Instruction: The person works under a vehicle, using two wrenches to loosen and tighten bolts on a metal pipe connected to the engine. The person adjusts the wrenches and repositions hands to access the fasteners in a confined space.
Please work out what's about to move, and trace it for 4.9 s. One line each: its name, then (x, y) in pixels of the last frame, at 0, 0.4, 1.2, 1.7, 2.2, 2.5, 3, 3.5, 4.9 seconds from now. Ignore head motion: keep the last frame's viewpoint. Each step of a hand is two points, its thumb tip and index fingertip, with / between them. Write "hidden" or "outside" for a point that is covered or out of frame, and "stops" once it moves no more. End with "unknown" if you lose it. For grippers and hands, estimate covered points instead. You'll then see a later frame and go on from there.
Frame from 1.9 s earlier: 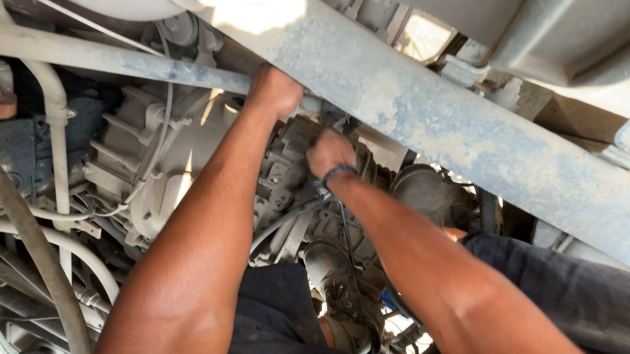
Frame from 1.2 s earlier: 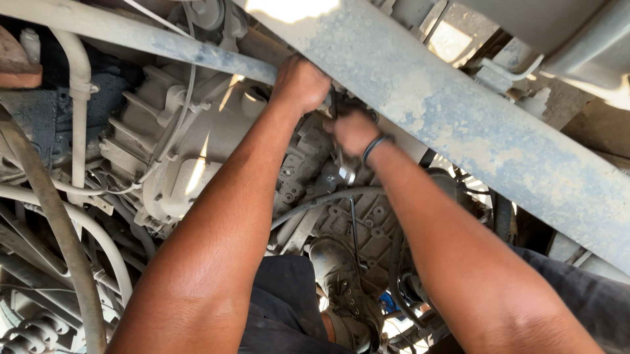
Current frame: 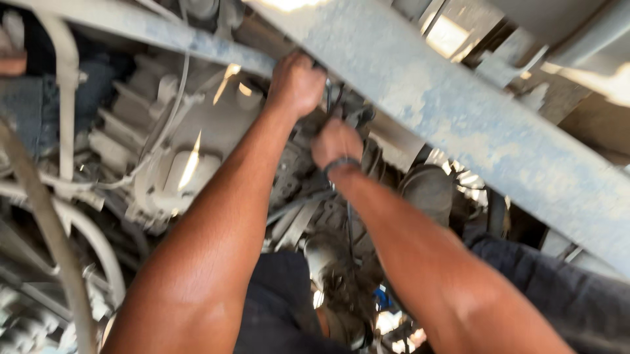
long offset ring wrench: (331, 138) (334, 140) (344, 126) (328, 138) (327, 149) (344, 112) (327, 137) stops
left hand: (319, 71)/(313, 65) (318, 71)/(308, 77) (317, 71)/(307, 81) (322, 72)/(311, 72) (319, 72)/(313, 72) (319, 75)/(311, 79) (318, 71)/(310, 77) (309, 73)/(306, 74) (314, 60)/(308, 66)
right hand: (320, 136)/(329, 128) (330, 128)/(338, 125) (329, 104)/(328, 116) (324, 133)/(335, 115) (326, 127)/(338, 124) (332, 94)/(330, 103) (326, 134)/(333, 121) (325, 124)/(321, 122) (331, 133)/(338, 127)

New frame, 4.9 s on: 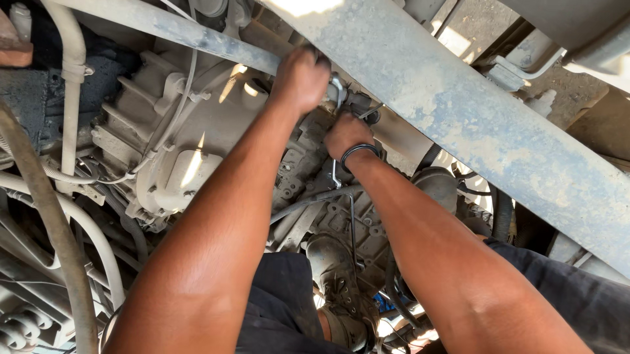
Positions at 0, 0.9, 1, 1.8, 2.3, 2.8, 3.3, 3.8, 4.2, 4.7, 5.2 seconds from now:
long offset ring wrench: (337, 136) (335, 132) (337, 131) (347, 96) (347, 96) (348, 95) (354, 93) (355, 93) (357, 91) hidden hidden
short metal wrench: (317, 59) (307, 52) (306, 52) (308, 73) (308, 72) (306, 74) (307, 71) (307, 72) (315, 78) (320, 74) (321, 85)
left hand: (322, 60)/(315, 66) (313, 57)/(312, 53) (315, 57)/(308, 50) (317, 70)/(316, 65) (314, 72)/(315, 66) (315, 71)/(319, 74) (316, 68)/(317, 67) (318, 69)/(319, 67) (322, 76)/(325, 72) (325, 75)/(324, 73) (327, 54)/(320, 55)
right hand: (337, 134)/(344, 128) (331, 128)/(342, 127) (333, 126)/(342, 130) (330, 80)/(331, 64) (328, 77)/(332, 71) (329, 79)/(333, 71) (330, 81)/(336, 71) (331, 84)/(335, 70) (332, 66)/(331, 68) (319, 73)/(321, 60) (325, 72)/(332, 62)

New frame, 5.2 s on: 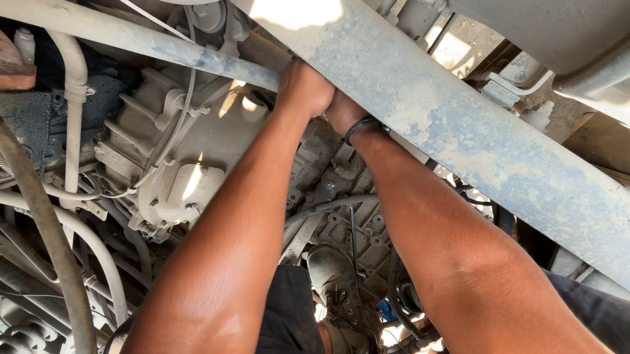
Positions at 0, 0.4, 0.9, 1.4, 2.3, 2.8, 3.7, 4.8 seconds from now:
long offset ring wrench: hidden hidden hidden hidden hidden hidden (363, 115) (359, 134)
short metal wrench: (321, 102) (322, 113) hidden hidden hidden (320, 83) hidden (315, 117)
left hand: (327, 71)/(321, 72) (320, 113)/(325, 99) (321, 66)/(319, 62) (322, 66)/(321, 60) (322, 73)/(319, 70) (323, 90)/(318, 100) (336, 72)/(330, 71) (325, 107)/(325, 88)
right hand: (326, 88)/(333, 77) (324, 95)/(326, 81) (326, 97)/(330, 84) (330, 102)/(331, 82) (333, 100)/(336, 87) (330, 86)/(334, 82) (330, 95)/(339, 82) (344, 115)/(344, 120)

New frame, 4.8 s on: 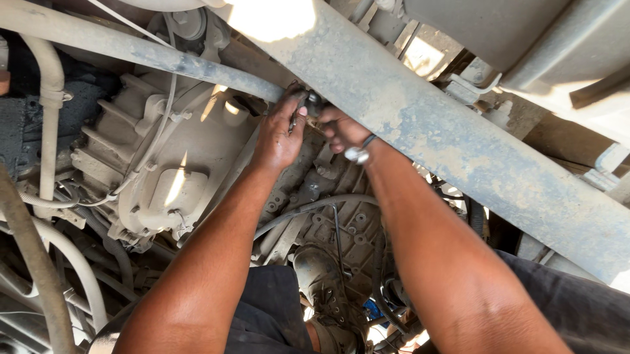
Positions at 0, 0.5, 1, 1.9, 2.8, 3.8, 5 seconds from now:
long offset ring wrench: (337, 134) (329, 147) (319, 150) (320, 152) (315, 152) (330, 129) (321, 149)
short metal wrench: (293, 118) (292, 103) hidden hidden hidden (282, 109) hidden
left hand: (302, 108)/(302, 90) (300, 92)/(300, 92) (309, 74)/(304, 64) (307, 72)/(305, 65) (304, 79)/(301, 78) (291, 98)/(293, 89) (314, 81)/(302, 75)
right hand: (322, 116)/(322, 121) (311, 122)/(317, 134) (312, 150)/(321, 144) (315, 151)/(324, 140) (315, 144)/(319, 123) (319, 115)/(324, 127) (321, 145)/(328, 125)

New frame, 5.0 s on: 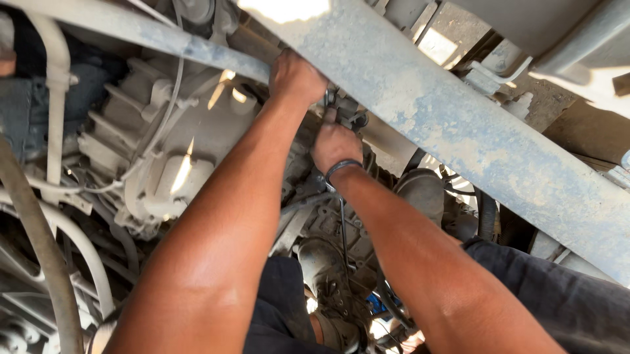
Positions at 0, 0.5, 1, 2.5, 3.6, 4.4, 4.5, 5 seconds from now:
long offset ring wrench: (328, 138) (339, 125) (348, 107) (323, 140) (327, 136) (350, 122) (352, 113) (349, 114)
left hand: (323, 66)/(311, 59) (309, 85)/(311, 75) (310, 85)/(308, 74) (313, 64)/(314, 62) (312, 57)/(307, 47) (312, 89)/(313, 77) (315, 94)/(316, 82) (310, 65)/(308, 65)
right hand: (328, 134)/(335, 113) (328, 104)/(327, 117) (335, 81)/(335, 95) (320, 134)/(333, 108) (328, 148)/(339, 118) (338, 106)/(331, 106) (332, 96)/(334, 101) (330, 100)/(328, 102)

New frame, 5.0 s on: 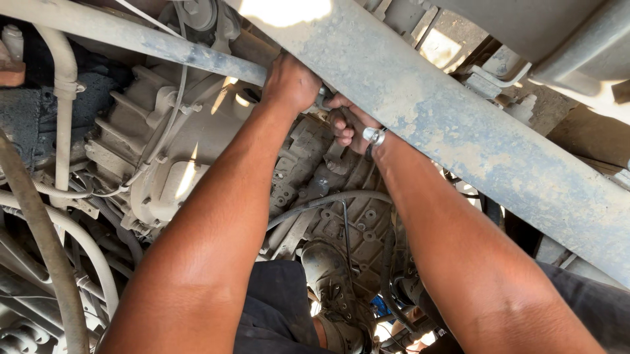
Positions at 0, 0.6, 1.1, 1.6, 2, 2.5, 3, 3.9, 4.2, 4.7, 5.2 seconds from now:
long offset ring wrench: (350, 117) (333, 142) (353, 119) (354, 117) (324, 141) (338, 128) (331, 153) (331, 153) (345, 132) (330, 153) (332, 144)
short metal wrench: hidden hidden (308, 110) (306, 80) (306, 85) (305, 91) hidden hidden (308, 89) hidden hidden
left hand: (312, 69)/(310, 69) (310, 72)/(308, 76) (317, 92)/(313, 79) (315, 69)/(313, 76) (317, 64)/(311, 62) (312, 81)/(310, 76) (317, 66)/(310, 62) (323, 69)/(316, 58) (310, 82)/(309, 81) (319, 66)/(314, 59) (312, 74)/(307, 80)
right hand: (332, 103)/(330, 106) (326, 147)/(326, 137) (336, 101)/(338, 108) (342, 102)/(340, 110) (324, 137)/(334, 117) (328, 110)/(335, 121) (333, 140)/(349, 112) (335, 132)/(339, 125) (336, 113)/(334, 123) (328, 144)/(340, 135) (320, 127)/(332, 132)

